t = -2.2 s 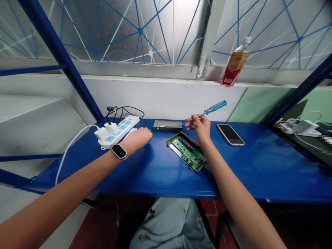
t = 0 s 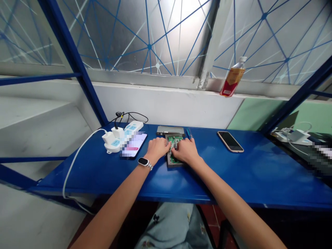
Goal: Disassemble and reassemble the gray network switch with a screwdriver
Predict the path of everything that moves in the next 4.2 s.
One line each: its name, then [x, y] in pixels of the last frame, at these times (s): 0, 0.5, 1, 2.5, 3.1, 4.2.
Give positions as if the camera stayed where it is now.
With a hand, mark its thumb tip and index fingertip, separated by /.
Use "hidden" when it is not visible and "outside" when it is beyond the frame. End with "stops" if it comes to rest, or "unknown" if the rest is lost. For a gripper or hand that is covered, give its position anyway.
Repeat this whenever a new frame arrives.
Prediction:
green circuit board with ports: [175, 149] [185, 148] [183, 147] [173, 142] [172, 142] [167, 142]
left hand: [170, 143]/[165, 148] [170, 142]/[164, 148] [175, 135]/[169, 147] [166, 134]/[168, 136] [165, 133]/[167, 137] [165, 134]/[167, 131]
right hand: [173, 148]/[178, 151] [184, 147]/[189, 151] [183, 145]/[188, 149] [177, 148]/[181, 153] [174, 147]/[177, 153] [166, 156]/[170, 156]

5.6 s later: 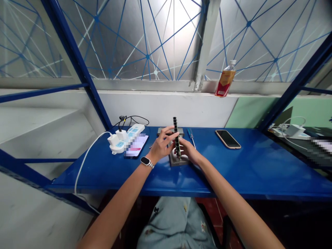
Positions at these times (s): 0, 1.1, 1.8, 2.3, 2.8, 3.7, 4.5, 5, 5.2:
green circuit board with ports: [176, 138] [176, 139] [168, 138] [165, 136] [164, 135] [181, 148] [179, 142] stops
left hand: [175, 142]/[180, 134] [172, 137]/[170, 138] [166, 131]/[170, 131] [163, 129]/[167, 126] [156, 128]/[167, 128] [182, 149]/[173, 122] [180, 148]/[174, 124] stops
right hand: [178, 138]/[174, 143] [179, 139]/[181, 138] [166, 160]/[168, 136] [167, 161]/[167, 142] [170, 152]/[168, 146] [175, 145]/[177, 147] [180, 138]/[178, 141] stops

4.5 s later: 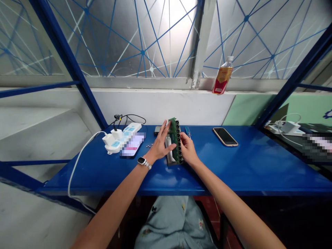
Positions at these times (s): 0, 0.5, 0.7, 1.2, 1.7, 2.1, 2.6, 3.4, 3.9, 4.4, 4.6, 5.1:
green circuit board with ports: [175, 140] [176, 140] [177, 140] [179, 138] [175, 138] [173, 136] [172, 136] [174, 130] [176, 137] [175, 136] [175, 136] [177, 138]
left hand: [177, 147]/[171, 123] [175, 145]/[171, 124] [176, 145]/[172, 125] [174, 140]/[176, 132] [172, 136]/[171, 137] [166, 133]/[166, 136] [166, 134]/[166, 135] [168, 133]/[167, 134] [167, 136]/[170, 126] [173, 141]/[173, 131] [173, 141]/[174, 133] [167, 139]/[169, 129]
right hand: [176, 137]/[174, 139] [177, 137]/[175, 138] [178, 136]/[176, 138] [180, 134]/[178, 136] [178, 137]/[177, 135] [181, 139]/[182, 139] [178, 138]/[182, 142] [185, 134]/[184, 135] [186, 137]/[183, 134] [178, 142]/[180, 137] [177, 142]/[180, 137] [182, 139]/[183, 135]

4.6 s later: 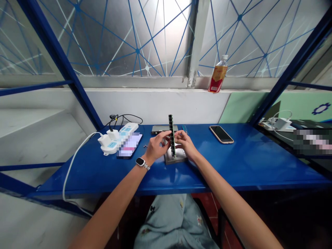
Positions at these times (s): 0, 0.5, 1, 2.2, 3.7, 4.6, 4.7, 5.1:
green circuit board with ports: [172, 136] [174, 137] [168, 130] [165, 138] [170, 138] [174, 137] stops
left hand: [170, 140]/[171, 132] [164, 138]/[166, 128] [163, 134]/[162, 135] [163, 130]/[164, 141] [168, 139]/[167, 140] [172, 137]/[171, 144] [173, 138]/[171, 144] [176, 141]/[174, 144]
right hand: [174, 141]/[176, 136] [179, 138]/[180, 134] [183, 137]/[177, 133] [167, 144]/[166, 141] [171, 138]/[174, 145] [175, 134]/[177, 142] [176, 134]/[175, 142] [175, 134]/[178, 141]

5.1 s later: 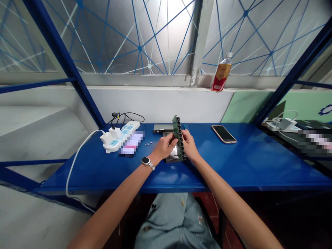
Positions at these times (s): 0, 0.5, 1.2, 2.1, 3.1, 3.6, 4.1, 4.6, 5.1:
green circuit board with ports: [178, 138] [176, 138] [177, 129] [174, 135] [175, 136] [177, 135] [177, 135] [174, 137] [174, 129]
left hand: [179, 139]/[177, 142] [174, 139]/[177, 139] [174, 140]/[174, 132] [171, 135]/[169, 126] [176, 147]/[175, 125] [178, 145]/[176, 125] [171, 134]/[172, 132] [171, 132]/[169, 133] [166, 129]/[169, 129]
right hand: [178, 132]/[180, 140] [176, 132]/[178, 137] [180, 131]/[177, 132] [174, 137]/[175, 135] [177, 133]/[181, 143] [178, 134]/[182, 140] [178, 133]/[179, 138] [179, 136]/[179, 139] [180, 134]/[178, 136]

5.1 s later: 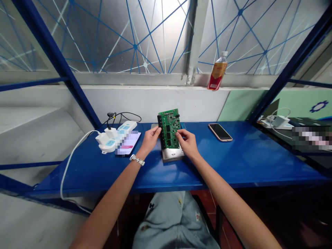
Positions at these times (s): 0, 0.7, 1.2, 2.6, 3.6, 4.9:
green circuit board with ports: [170, 129] [165, 130] [171, 129] [172, 135] [171, 128] [171, 133]
left hand: [162, 129]/[165, 129] [164, 128]/[166, 128] [161, 129]/[161, 126] [170, 134]/[171, 135] [169, 135]/[168, 135] [169, 136]/[168, 133]
right hand: [175, 133]/[174, 135] [168, 139]/[167, 138] [179, 130]/[176, 134] [173, 134]/[176, 137] [172, 135]/[172, 132] [170, 137]/[175, 131]

